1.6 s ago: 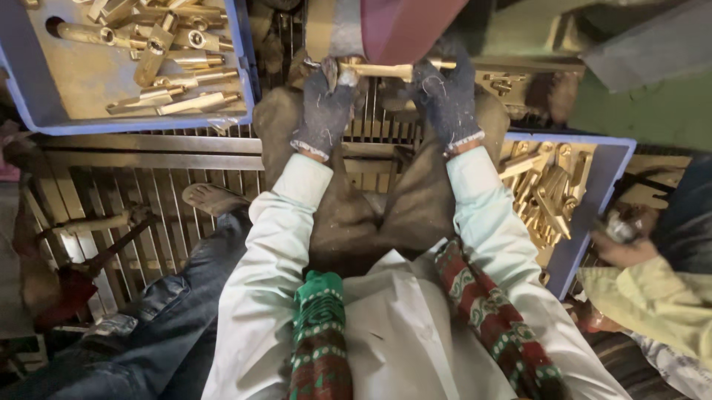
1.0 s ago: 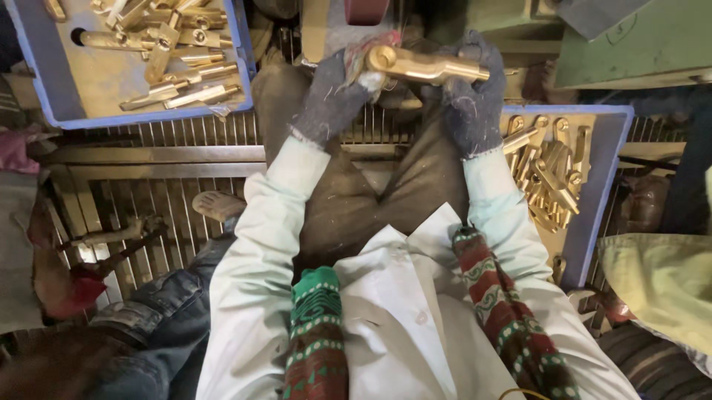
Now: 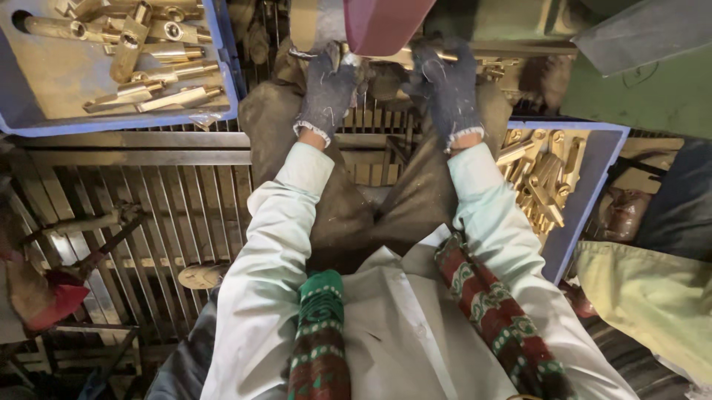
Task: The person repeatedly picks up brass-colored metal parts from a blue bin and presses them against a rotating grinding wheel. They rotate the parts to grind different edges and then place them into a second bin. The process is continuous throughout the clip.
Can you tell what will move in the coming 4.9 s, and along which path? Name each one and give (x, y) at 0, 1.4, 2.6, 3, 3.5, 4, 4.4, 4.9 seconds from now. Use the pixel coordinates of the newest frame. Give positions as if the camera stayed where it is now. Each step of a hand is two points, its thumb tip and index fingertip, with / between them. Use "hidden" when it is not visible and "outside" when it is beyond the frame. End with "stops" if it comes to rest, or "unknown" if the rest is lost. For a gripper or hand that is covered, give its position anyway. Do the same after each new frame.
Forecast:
brass handle-shaped part: (398, 56) (405, 160) (379, 128) (373, 123) (379, 88) (388, 208) (377, 124) (377, 107)
small dirty rag: (336, 56) (332, 140) (357, 97) (350, 84) (346, 59) (374, 188) (357, 93) (352, 81)
left hand: (353, 63)/(349, 60) (355, 179)/(357, 128) (367, 105)/(377, 87) (360, 83)/(371, 80) (357, 79)/(360, 62) (396, 227)/(411, 175) (370, 106)/(383, 83) (363, 75)/(373, 72)
right hand: (426, 63)/(446, 40) (419, 188)/(456, 154) (368, 183)/(373, 128) (368, 168)/(362, 139) (382, 111)/(369, 109) (380, 241)/(376, 205) (353, 180)/(367, 137) (368, 133)/(360, 132)

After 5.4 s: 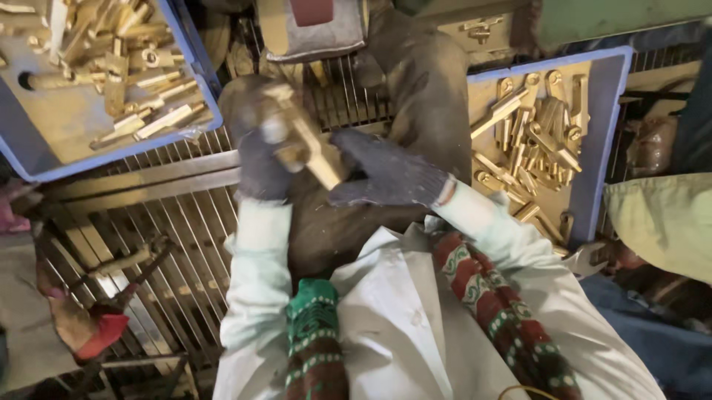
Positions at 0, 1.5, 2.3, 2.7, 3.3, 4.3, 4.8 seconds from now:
brass handle-shaped part: hidden hidden (529, 94) (532, 103) (375, 85) (366, 35) (372, 62)
small dirty rag: (270, 117) (280, 109) (303, 97) (324, 105) (319, 95) (321, 56) (312, 65)
left hand: (255, 114)/(266, 89) (252, 90)/(273, 72) (281, 84)/(298, 61) (336, 115)/(328, 90) (337, 110)/(331, 77) (327, 57)/(328, 49) (333, 78)/(327, 47)
right hand: (346, 193)/(343, 144) (452, 227)/(440, 211) (505, 100)/(544, 97) (558, 109)/(569, 76) (409, 81)/(407, 52) (397, 32)/(403, 4) (398, 80)/(409, 42)

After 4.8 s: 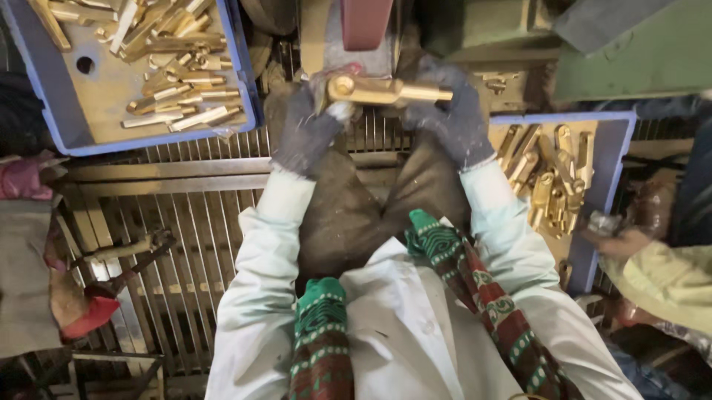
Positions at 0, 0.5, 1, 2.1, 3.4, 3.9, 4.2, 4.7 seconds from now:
brass handle-shaped part: (387, 91) (350, 73) (350, 55) (376, 72) (421, 126) (412, 81) (401, 78) (401, 72)
small dirty rag: (332, 89) (300, 47) (315, 28) (319, 82) (359, 123) (363, 86) (357, 83) (353, 76)
left hand: (350, 102)/(347, 74) (329, 59)/(316, 33) (330, 30)/(323, 30) (336, 84)/(334, 70) (370, 140)/(375, 101) (372, 86)/(372, 78) (365, 85)/(365, 78) (361, 78)/(361, 74)
right hand: (409, 109)/(422, 77) (366, 110)/(368, 92) (360, 82)/(360, 84) (404, 70)/(415, 52) (445, 137)/(467, 97) (439, 84)/(449, 63) (428, 76)/(439, 63) (426, 72)/(441, 54)

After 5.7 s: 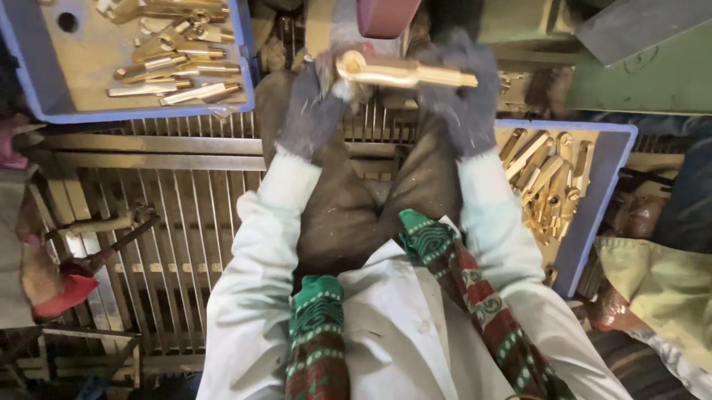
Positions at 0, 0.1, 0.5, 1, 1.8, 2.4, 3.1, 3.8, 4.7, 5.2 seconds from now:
brass handle-shaped part: (405, 73) (412, 105) (412, 74) (399, 69) (421, 85) (388, 105) (381, 110) (383, 159) (380, 110) (396, 124)
small dirty rag: (336, 70) (343, 93) (347, 79) (342, 73) (380, 89) (377, 88) (364, 73) (373, 142) (368, 73) (375, 98)
left hand: (353, 85)/(358, 63) (356, 119)/(361, 85) (364, 93)/(366, 72) (361, 84)/(355, 75) (389, 77)/(386, 79) (386, 95)/(397, 75) (375, 71)/(384, 73) (393, 174)/(397, 130) (376, 71)/(389, 71) (383, 103)/(386, 86)
right hand: (422, 92)/(445, 64) (424, 127)/(452, 93) (428, 94)/(456, 63) (426, 77)/(458, 47) (443, 90)/(463, 76) (380, 164)/(391, 103) (382, 122)/(374, 114) (383, 207)/(390, 161) (368, 139)/(374, 119) (380, 172)/(385, 138)

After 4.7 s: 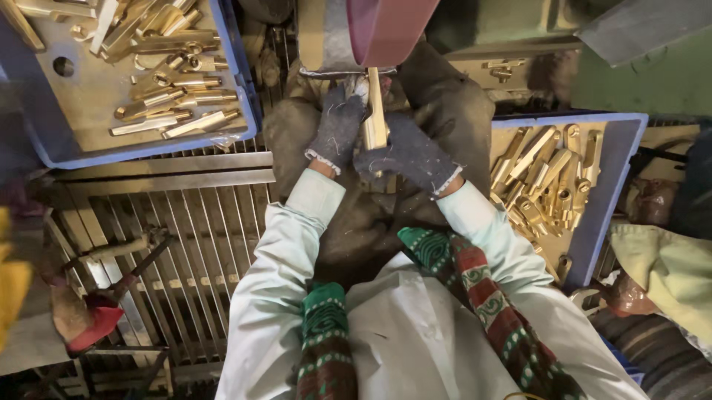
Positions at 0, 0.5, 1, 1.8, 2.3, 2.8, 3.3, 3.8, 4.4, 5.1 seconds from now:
brass handle-shaped part: (375, 117) (391, 130) (298, 118) (133, 96) stops
brass handle-shaped part: hidden hidden hidden (516, 147) (461, 181) (409, 139) (380, 70) (393, 70) (355, 106) (351, 56)
small dirty rag: (357, 87) (365, 114) (142, 118) (256, 133) (368, 160) (354, 141) (335, 87) (344, 82) (300, 89) (313, 25)
left hand: (364, 85)/(378, 83) (374, 119)/(375, 100) (119, 117)/(129, 95) (257, 135)/(263, 116) (368, 181)/(370, 138) (371, 161)/(365, 124) (345, 79)/(345, 79) (362, 81)/(360, 77) (329, 114)/(316, 71) (326, 32)/(306, 20)
right hand: (361, 158)/(366, 135) (375, 192)/(378, 156) (510, 163)/(528, 143) (492, 162)/(507, 164) (487, 220)/(469, 191) (435, 149)/(445, 117) (411, 68)/(424, 43) (423, 67)/(436, 42) (377, 134)/(382, 99) (369, 89)/(366, 97)

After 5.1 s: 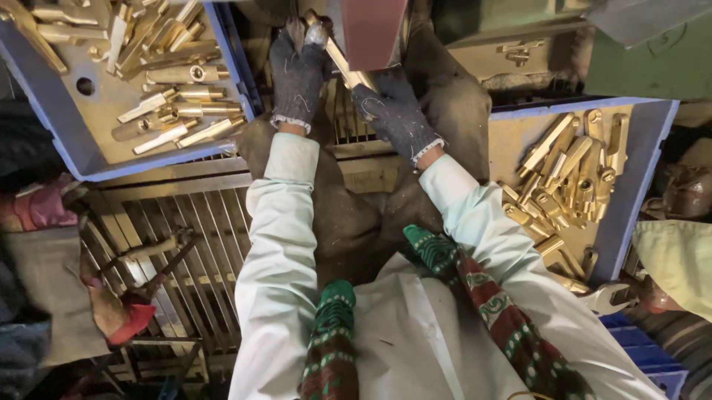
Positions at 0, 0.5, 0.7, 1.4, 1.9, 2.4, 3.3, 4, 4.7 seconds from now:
brass handle-shaped part: (342, 60) (337, 76) (350, 106) (375, 80) (380, 73) (377, 79) (420, 104) (402, 68) (397, 71)
small dirty rag: (304, 31) (294, 50) (284, 90) (316, 99) (319, 82) (311, 96) (360, 111) (351, 80) (339, 83)
left hand: (316, 37)/(297, 26) (310, 54)/(299, 41) (308, 107)/(298, 74) (331, 99)/(329, 85) (335, 82)/(335, 77) (331, 100)/(325, 82) (374, 127)/(377, 95) (367, 75)/(366, 73) (359, 85)/(357, 81)
right hand: (358, 95)/(357, 102) (355, 110)/(358, 107) (379, 141)/(387, 109) (407, 72)/(417, 56) (393, 50)/(409, 33) (410, 80)/(424, 55) (449, 114)/(464, 80) (432, 66)/(453, 40) (424, 73)/(453, 42)

